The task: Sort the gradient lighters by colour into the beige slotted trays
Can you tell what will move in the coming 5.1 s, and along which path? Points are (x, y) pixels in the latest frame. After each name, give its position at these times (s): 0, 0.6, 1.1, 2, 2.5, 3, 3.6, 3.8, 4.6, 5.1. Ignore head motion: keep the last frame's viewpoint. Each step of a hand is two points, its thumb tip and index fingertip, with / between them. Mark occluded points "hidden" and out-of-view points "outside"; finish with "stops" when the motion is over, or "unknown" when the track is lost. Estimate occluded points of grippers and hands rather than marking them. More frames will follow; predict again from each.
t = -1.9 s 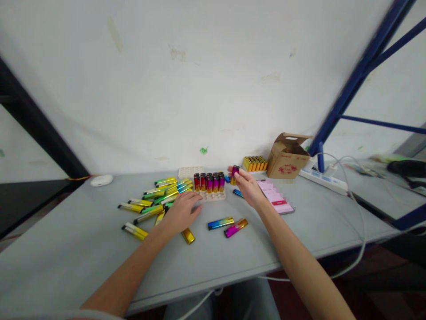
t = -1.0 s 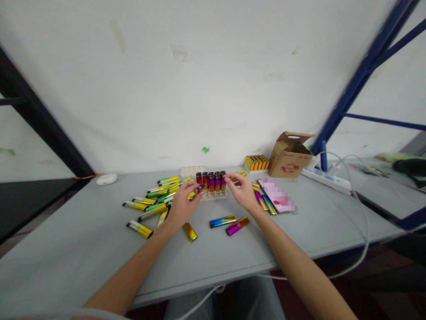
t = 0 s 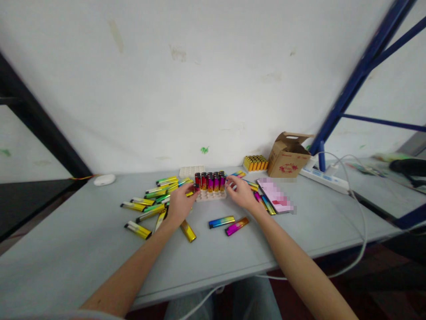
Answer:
magenta-gold gradient lighter: hidden hidden (245, 183) (243, 182) (240, 173) (240, 177) (243, 178) (241, 180) (238, 182) (239, 182)
right hand: (228, 186)/(224, 180) (241, 174)/(240, 171) (247, 175)/(245, 176) (241, 185)/(241, 187) (241, 169)/(239, 172) (234, 174)/(234, 172) (246, 165)/(245, 181) (241, 170)/(242, 183) (236, 174)/(237, 186) (237, 172)/(238, 185)

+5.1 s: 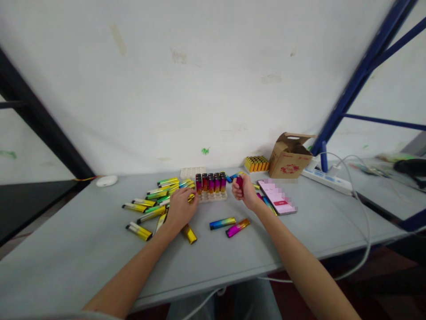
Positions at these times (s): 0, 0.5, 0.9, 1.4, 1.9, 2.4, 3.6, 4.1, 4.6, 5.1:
magenta-gold gradient lighter: (240, 183) (234, 179) (221, 183) (212, 184) (208, 187) (212, 186) stops
magenta-gold gradient lighter: (238, 179) (238, 179) (238, 179) (238, 179) (238, 179) (238, 179) (238, 179) (238, 186) (236, 189) (237, 182)
right hand: (237, 173)/(239, 186) (234, 176)/(231, 178) (217, 185)/(215, 180) (207, 188)/(205, 182) (208, 184)/(205, 181) (214, 183)/(211, 174) (237, 186)/(236, 177) (245, 187)/(234, 180) (237, 194)/(235, 188) (234, 184)/(232, 183)

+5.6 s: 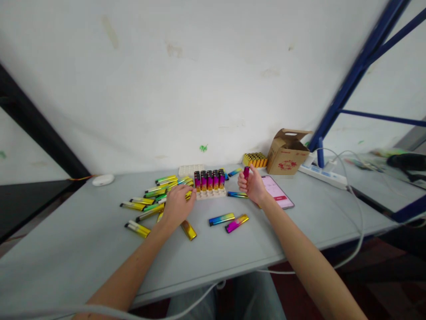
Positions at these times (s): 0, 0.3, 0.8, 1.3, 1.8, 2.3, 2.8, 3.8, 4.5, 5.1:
magenta-gold gradient lighter: (246, 174) (246, 176) (246, 177) (243, 178) (244, 178) (242, 179) (237, 179) (229, 180) (225, 181) (222, 181)
right hand: (248, 163)/(244, 177) (248, 164)/(247, 180) (244, 168)/(246, 181) (241, 171)/(242, 180) (241, 173)/(242, 180) (239, 171)/(240, 181) (235, 172)/(234, 176) (226, 185)/(227, 178) (226, 185)/(226, 178) (234, 179)/(231, 171)

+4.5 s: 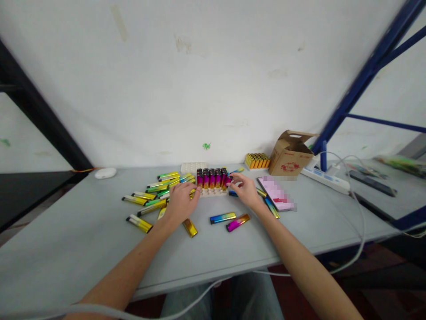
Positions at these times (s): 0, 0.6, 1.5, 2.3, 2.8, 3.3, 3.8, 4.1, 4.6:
magenta-gold gradient lighter: hidden hidden hidden (254, 165) (245, 167) (242, 172) stops
right hand: (228, 184)/(228, 177) (236, 179)/(234, 170) (240, 181)/(235, 170) (248, 168)/(248, 166) (252, 159)/(239, 163) (246, 164)/(238, 169) (243, 165)/(243, 175) (245, 165)/(242, 172) (244, 164)/(244, 176)

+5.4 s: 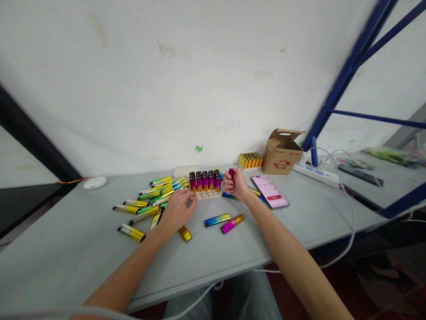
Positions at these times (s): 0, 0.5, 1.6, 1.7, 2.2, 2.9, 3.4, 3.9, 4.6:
magenta-gold gradient lighter: (232, 175) (233, 173) (217, 185) (217, 183) (213, 184) stops
magenta-gold gradient lighter: (232, 224) (232, 224) (232, 224) (232, 224) (232, 224) (232, 224) (228, 222) (237, 161) (236, 173)
right hand: (230, 168)/(232, 176) (236, 164)/(231, 169) (213, 189)/(213, 184) (213, 187)/(213, 182) (215, 183)/(215, 174) (222, 186)/(219, 181) (231, 225)/(223, 224) (230, 160)/(230, 161) (234, 162)/(234, 176)

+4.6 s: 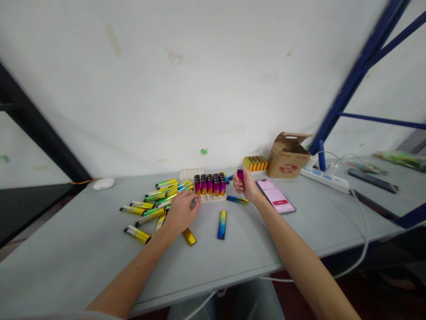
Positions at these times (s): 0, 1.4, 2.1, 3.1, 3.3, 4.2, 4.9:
magenta-gold gradient lighter: (240, 176) (236, 178) (236, 179) (217, 190) (215, 188) (211, 189) (211, 189)
left hand: (199, 199)/(200, 201) (197, 197)/(199, 199) (197, 197)/(198, 199) (197, 197)/(198, 199) (196, 197)/(198, 199) (192, 194)/(194, 195) (193, 198)/(194, 199)
right hand: (239, 165)/(239, 179) (234, 174)/(235, 181) (236, 170)/(234, 180) (213, 193)/(211, 188) (214, 191)/(211, 185) (228, 176)/(225, 175) (238, 174)/(236, 174)

